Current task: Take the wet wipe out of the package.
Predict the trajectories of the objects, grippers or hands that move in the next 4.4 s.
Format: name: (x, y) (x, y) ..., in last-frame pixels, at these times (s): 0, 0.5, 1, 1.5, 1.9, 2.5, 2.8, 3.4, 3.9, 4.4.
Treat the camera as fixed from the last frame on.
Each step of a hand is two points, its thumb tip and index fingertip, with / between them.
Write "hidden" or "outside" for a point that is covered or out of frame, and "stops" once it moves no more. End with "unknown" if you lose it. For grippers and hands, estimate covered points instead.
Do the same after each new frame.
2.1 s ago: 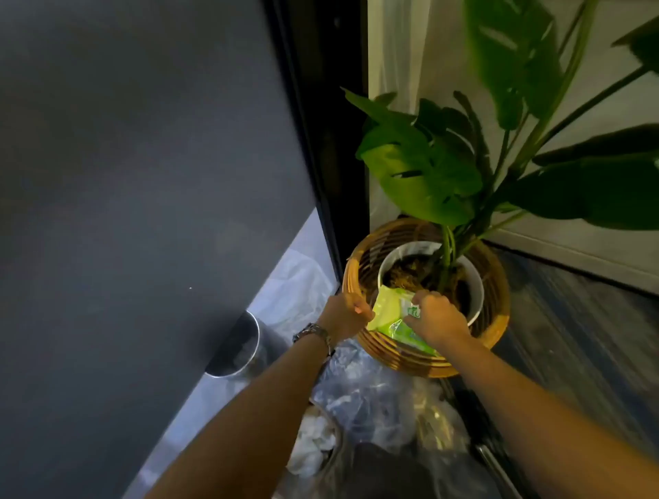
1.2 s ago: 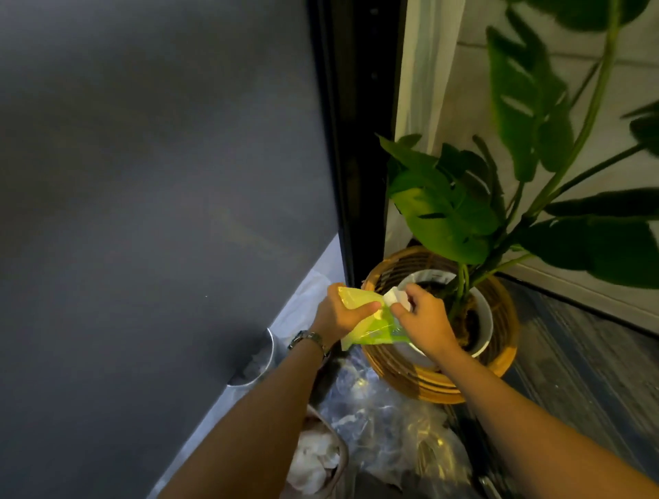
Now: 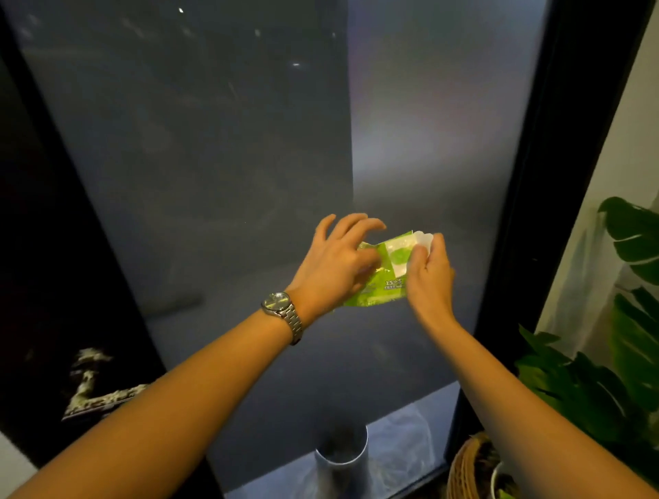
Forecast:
green wet wipe package: (381, 274) (358, 282) (361, 274) (363, 275) (374, 294) (408, 289) (408, 297) (416, 294) (445, 308) (468, 331)
white wet wipe: hidden hidden hidden hidden (373, 236) (354, 314) (368, 319) (401, 323) (416, 334) (432, 358)
left hand: (370, 274)/(372, 265) (368, 267)/(362, 268) (375, 263)/(373, 257) (380, 250)/(374, 255) (356, 219)/(357, 227) (384, 264)/(360, 293) (389, 277)/(392, 292) (395, 271)/(404, 279) (435, 285)/(431, 300) (453, 306)/(450, 324)
right hand: (420, 244)/(417, 252) (406, 245)/(404, 254) (411, 244)/(409, 253) (410, 243)/(413, 253) (416, 262)/(419, 269) (464, 264)/(462, 272) (465, 268)/(465, 270) (418, 287)/(449, 273) (454, 302)/(457, 301) (473, 328)/(475, 328)

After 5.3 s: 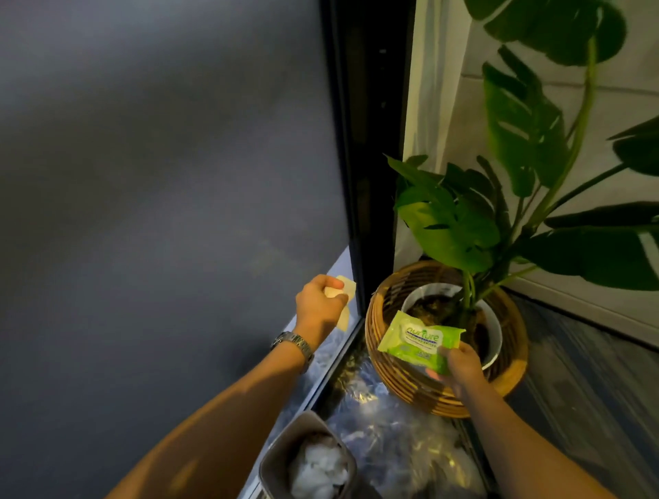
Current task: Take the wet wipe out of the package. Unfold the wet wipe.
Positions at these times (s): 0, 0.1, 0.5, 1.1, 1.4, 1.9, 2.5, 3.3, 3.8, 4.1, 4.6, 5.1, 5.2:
green wet wipe package: (420, 342) (423, 351) (434, 355) (431, 410) (431, 410) hidden hidden hidden hidden hidden hidden hidden hidden
white wet wipe: (343, 296) (347, 299) (356, 311) (247, 263) outside hidden hidden hidden hidden hidden hidden hidden hidden
left hand: (342, 292)/(342, 284) (348, 296)/(343, 284) (359, 303)/(353, 292) (262, 245)/(236, 232) outside unknown
right hand: (439, 351)/(437, 343) (439, 362)/(439, 352) (443, 366)/(482, 365) (249, 221)/(238, 223) (13, 185)/outside unknown

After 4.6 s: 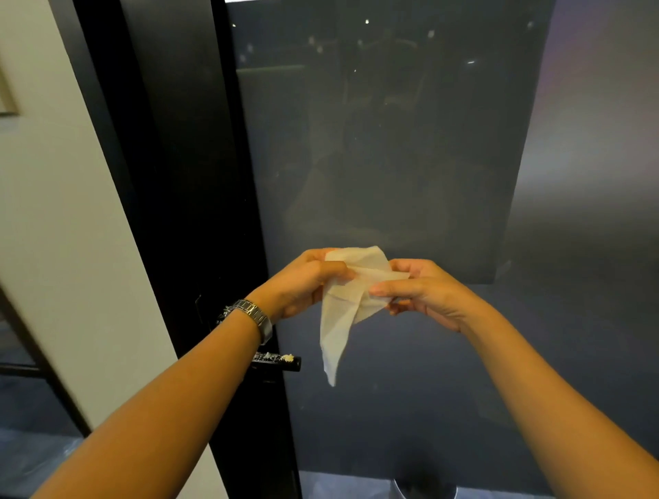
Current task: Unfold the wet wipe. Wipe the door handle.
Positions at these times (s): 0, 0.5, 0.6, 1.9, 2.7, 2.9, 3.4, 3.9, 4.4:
white wet wipe: (352, 293) (373, 298) (365, 287) (302, 288) (216, 282) (208, 293) (244, 319) (233, 314) (243, 323)
left hand: (355, 277)/(369, 265) (373, 277)/(380, 267) (363, 267)/(371, 252) (297, 248)/(316, 276) (225, 263)/(224, 256) (217, 283)/(213, 281) (240, 311)/(255, 305) (230, 310)/(232, 311) (239, 314)/(252, 309)
right hand: (367, 294)/(367, 284) (375, 273)/(366, 261) (370, 282)/(358, 262) (338, 268)/(337, 265) (245, 253)/(227, 230) (232, 239)/(212, 212) (237, 241)/(213, 211) (234, 240)/(214, 211) (231, 243)/(213, 212)

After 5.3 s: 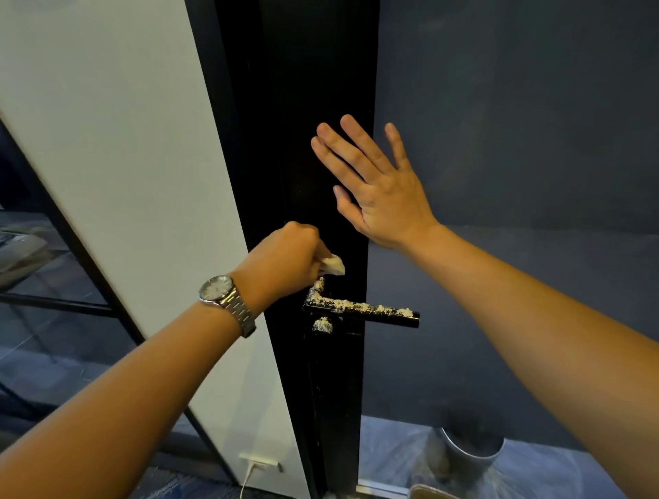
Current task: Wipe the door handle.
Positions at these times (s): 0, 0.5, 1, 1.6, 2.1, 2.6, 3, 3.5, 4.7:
white wet wipe: (331, 266) (329, 269) (328, 270) (348, 290) (318, 276) (324, 276) (326, 290) (309, 297) (307, 302)
left hand: (324, 258)/(332, 252) (328, 266)/(332, 259) (322, 267)/(330, 257) (343, 275)/(349, 269) (316, 266)/(324, 259) (311, 266)/(325, 269) (340, 265)/(317, 283) (307, 270)/(312, 270) (334, 279)/(332, 276)

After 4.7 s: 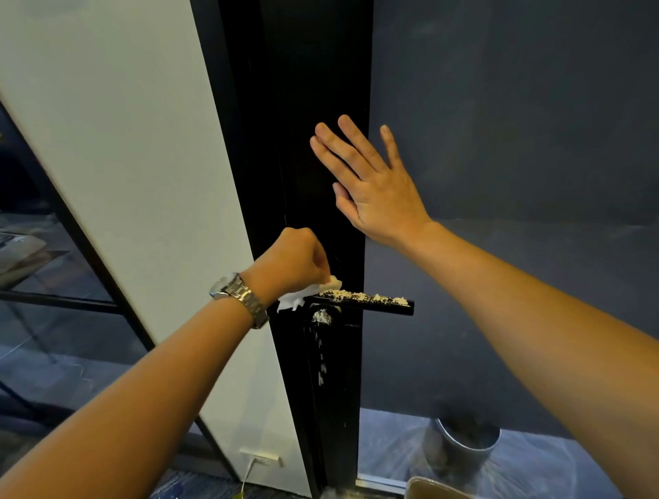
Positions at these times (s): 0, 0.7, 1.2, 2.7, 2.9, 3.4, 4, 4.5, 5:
white wet wipe: (307, 292) (327, 307) (362, 308) (386, 327) (395, 324) (394, 314) (410, 329) (395, 333) (394, 321)
left hand: (333, 271)/(331, 268) (349, 290)/(354, 281) (378, 298)/(383, 288) (423, 306)/(427, 305) (412, 306)/(422, 305) (399, 286)/(413, 289) (429, 308)/(427, 317) (422, 314)/(425, 310) (416, 293)/(409, 301)
right hand: (337, 178)/(318, 135) (338, 177)/(321, 135) (338, 176)/(320, 136) (341, 204)/(328, 153) stops

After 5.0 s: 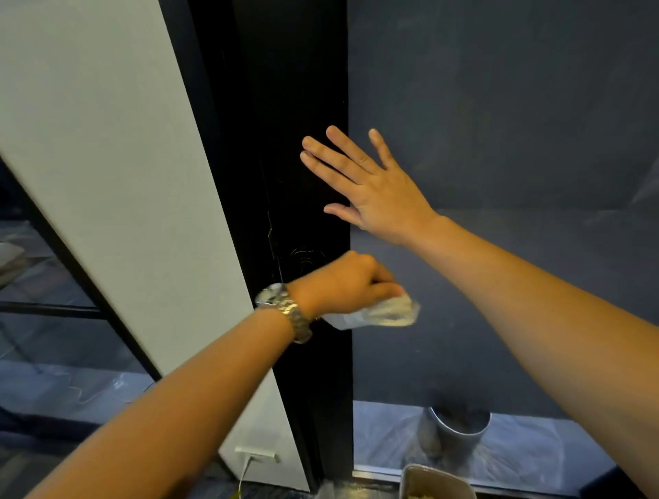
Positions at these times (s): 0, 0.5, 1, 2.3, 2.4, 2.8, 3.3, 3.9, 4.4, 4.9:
white wet wipe: (381, 313) (367, 324) (402, 311) (327, 297) (320, 280) (333, 263) (310, 255) (291, 255) (299, 256) (300, 258)
left hand: (401, 284)/(395, 293) (405, 299)/(381, 308) (414, 292)/(394, 299) (315, 286)/(321, 278) (306, 267)/(310, 263) (311, 248)/(315, 242) (284, 251)/(287, 255) (284, 264)/(298, 262) (278, 250)/(286, 267) (278, 244)/(287, 247)

